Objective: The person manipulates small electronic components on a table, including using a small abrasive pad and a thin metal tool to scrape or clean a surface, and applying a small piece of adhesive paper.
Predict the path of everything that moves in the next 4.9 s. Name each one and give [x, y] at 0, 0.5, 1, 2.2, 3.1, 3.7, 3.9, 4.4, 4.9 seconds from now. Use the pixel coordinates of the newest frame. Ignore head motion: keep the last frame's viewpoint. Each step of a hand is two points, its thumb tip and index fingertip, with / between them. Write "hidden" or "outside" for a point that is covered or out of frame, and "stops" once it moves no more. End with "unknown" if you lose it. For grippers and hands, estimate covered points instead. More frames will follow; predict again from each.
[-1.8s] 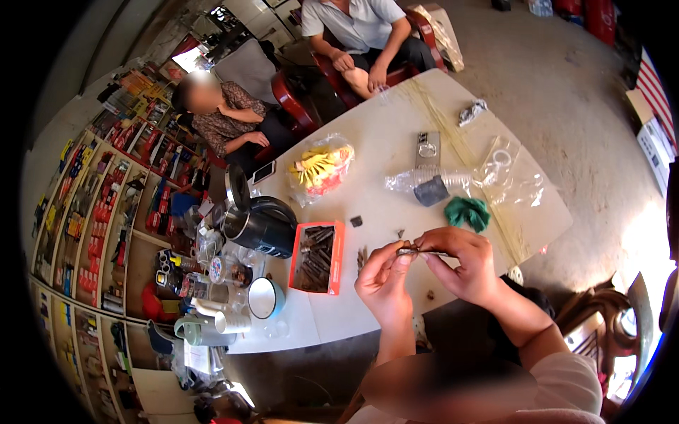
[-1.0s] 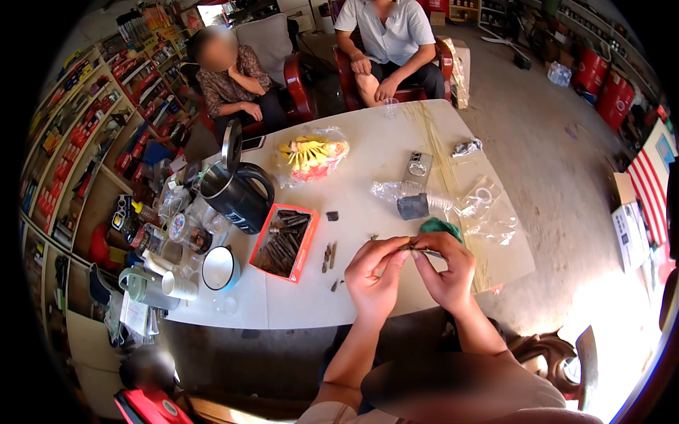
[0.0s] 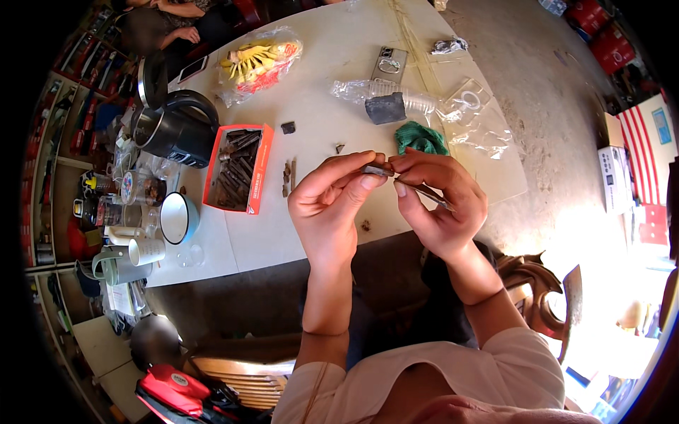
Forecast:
small dark metal bit: [375, 171] [379, 175] [375, 173] [357, 162] [393, 165] [384, 185] [372, 185] [339, 186] [344, 191]
small sandpaper piece with yellow backing: [423, 191] [421, 188] [418, 187] [421, 152] [432, 143] [425, 145] [418, 152] [415, 151] [409, 171]
left hand: [377, 179]/[366, 152] [379, 184]/[370, 158] [374, 179]/[364, 157] [359, 169]/[346, 149] [385, 165]/[385, 147] [401, 167]/[402, 157] [393, 166]/[396, 162] [377, 166]/[370, 145] [380, 173]/[377, 166]
right hand: [401, 182]/[410, 170] [403, 181]/[409, 172] [400, 181]/[403, 170] [398, 168]/[397, 159] [414, 153]/[405, 146] [422, 149]/[401, 144] [420, 142]/[396, 139] [415, 156]/[411, 129] [393, 170]/[400, 140]

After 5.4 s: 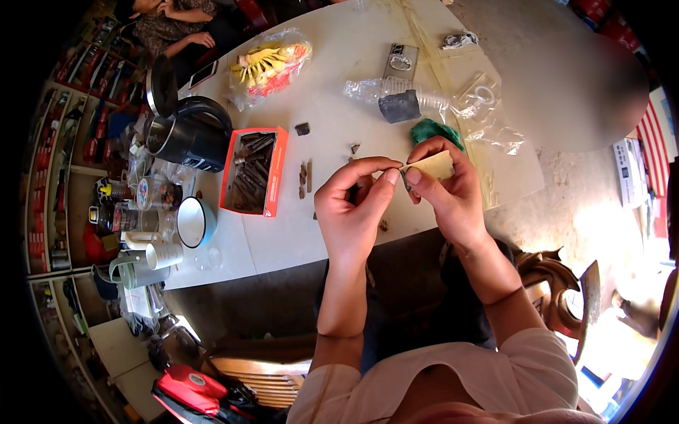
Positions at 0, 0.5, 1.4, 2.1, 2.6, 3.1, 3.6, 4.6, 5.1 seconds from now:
small dark metal bit: [355, 193] [359, 186] [359, 159] [383, 187] [391, 193] [377, 192] [380, 191] [384, 180] [384, 183]
small sandpaper piece with yellow backing: [430, 166] [430, 171] [421, 147] [436, 176] [438, 177] [437, 179] [434, 172] [426, 158] [425, 160]
left hand: [392, 174]/[391, 164] [389, 171]/[389, 166] [363, 162]/[361, 135] [369, 176]/[372, 174] [378, 183]/[376, 180] [388, 186]/[379, 179] [384, 183]/[382, 180] [400, 179]/[399, 176] [398, 180]/[397, 180]
right hand: [411, 174]/[414, 161] [405, 177]/[409, 161] [412, 154]/[411, 146] [405, 193]/[406, 182] [408, 196]/[405, 183] [408, 200]/[407, 185] [415, 191]/[405, 181] [418, 172]/[411, 160] [416, 175]/[409, 163]

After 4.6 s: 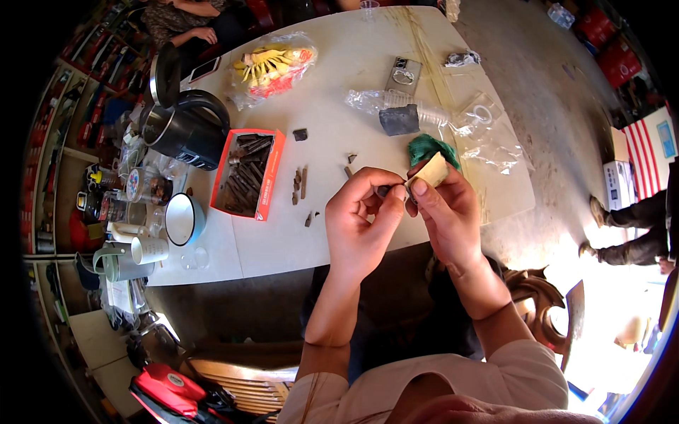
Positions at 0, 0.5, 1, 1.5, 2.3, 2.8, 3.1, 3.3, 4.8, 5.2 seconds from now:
small dark metal bit: [386, 192] [386, 194] [375, 198] [375, 189] [375, 189] [369, 194] [371, 191] [368, 196] [387, 197] [376, 189]
small sandpaper piece with yellow backing: [429, 173] [428, 175] [422, 183] [421, 173] [423, 176] [417, 188] [422, 186] [417, 198] [433, 187] [434, 173]
left hand: [402, 191]/[401, 189] [400, 193]/[399, 193] [386, 192]/[384, 194] [391, 185]/[391, 187] [389, 184]/[389, 186] [386, 187]/[380, 191] [388, 186]/[385, 188] [386, 186]/[384, 191] [386, 184]/[397, 165] [393, 185]/[398, 176]
right hand: [420, 186]/[414, 174] [418, 189]/[412, 177] [405, 197]/[405, 180] [407, 188]/[407, 172] [407, 190]/[408, 171] [396, 197]/[400, 178] [399, 194]/[402, 178] [398, 196]/[401, 184] [408, 201]/[404, 187] [417, 187]/[408, 178]

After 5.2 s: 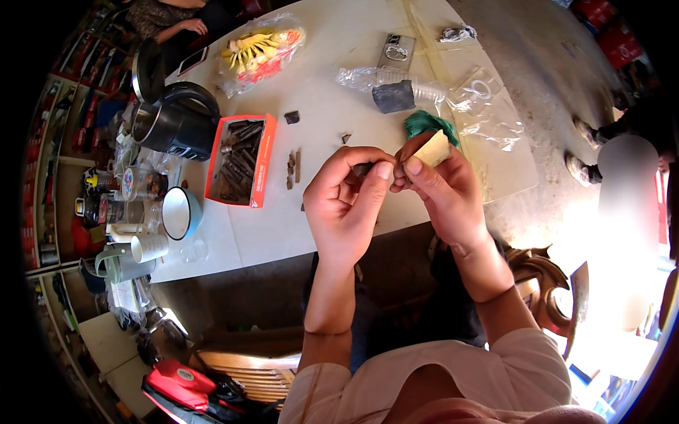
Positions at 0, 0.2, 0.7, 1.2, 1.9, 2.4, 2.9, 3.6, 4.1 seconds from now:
small dark metal bit: [367, 170] [376, 170] [367, 171] [373, 174] [374, 182] [378, 181] [391, 166] [389, 155] [383, 159]
small sandpaper piece with yellow backing: [431, 151] [432, 148] [429, 162] [426, 164] [425, 186] [426, 185] [441, 173] [437, 177] [436, 180]
left hand: [385, 165]/[391, 155] [393, 168]/[391, 158] [387, 172]/[384, 163] [389, 175]/[385, 168] [387, 181]/[385, 174] [391, 178]/[391, 170] [399, 176]/[404, 150] [378, 151]/[400, 144] [379, 157]/[385, 138]
right hand: [412, 165]/[403, 157] [414, 163]/[408, 153] [403, 177]/[402, 155] [407, 175]/[416, 145] [406, 185]/[415, 164] [406, 183]/[417, 163] [421, 170]/[429, 149] [413, 171]/[427, 151] [411, 170]/[428, 154]

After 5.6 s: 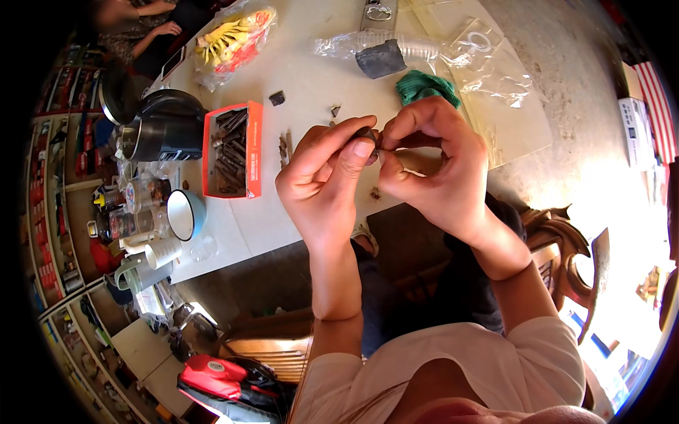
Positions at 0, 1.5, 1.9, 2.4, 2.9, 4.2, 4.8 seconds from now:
small dark metal bit: [366, 138] [354, 144] [363, 146] [368, 142] [374, 134] [376, 134] [408, 129]
small sandpaper piece with yellow backing: [417, 161] [417, 166] [418, 168] [414, 162] [422, 155] [421, 152] [471, 160]
left hand: [371, 141]/[363, 117] [348, 149]/[348, 122] [364, 147]/[357, 127] [371, 146]/[363, 125] [374, 140]/[369, 119] [370, 128]/[370, 109] [395, 135]/[395, 110]
right hand: [386, 154]/[404, 132] [391, 160]/[401, 140] [388, 164]/[401, 141] [385, 157]/[404, 137] [393, 153]/[407, 134] [402, 151]/[412, 133] [440, 157]/[461, 140]

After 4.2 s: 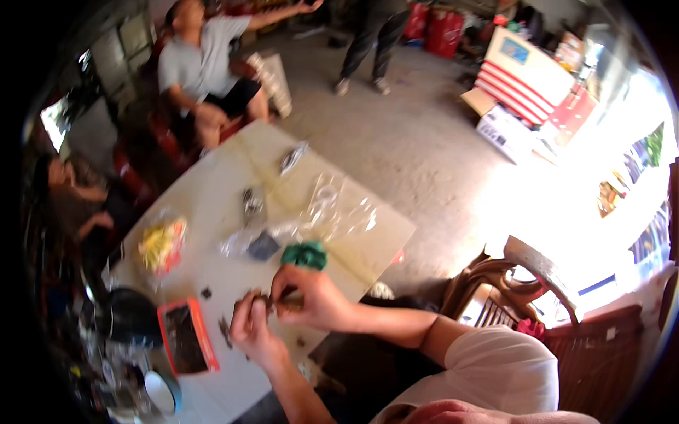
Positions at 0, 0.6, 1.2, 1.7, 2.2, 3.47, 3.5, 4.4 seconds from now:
small dark metal bit: [264, 302] [277, 293] [278, 292] [281, 292] [282, 292] [285, 290] [283, 290] [278, 290]
small sandpaper piece with yellow backing: [291, 302] [318, 293] stops
left hand: [259, 300]/[256, 289] [271, 299]/[266, 285] [277, 294]/[272, 281] [285, 295]/[276, 284] [285, 294]/[278, 284] [288, 292]/[279, 282] [287, 292]/[278, 282] [276, 293]/[273, 280]
right hand: [280, 306]/[280, 294] [300, 300]/[305, 285] [295, 297]/[298, 284] stops

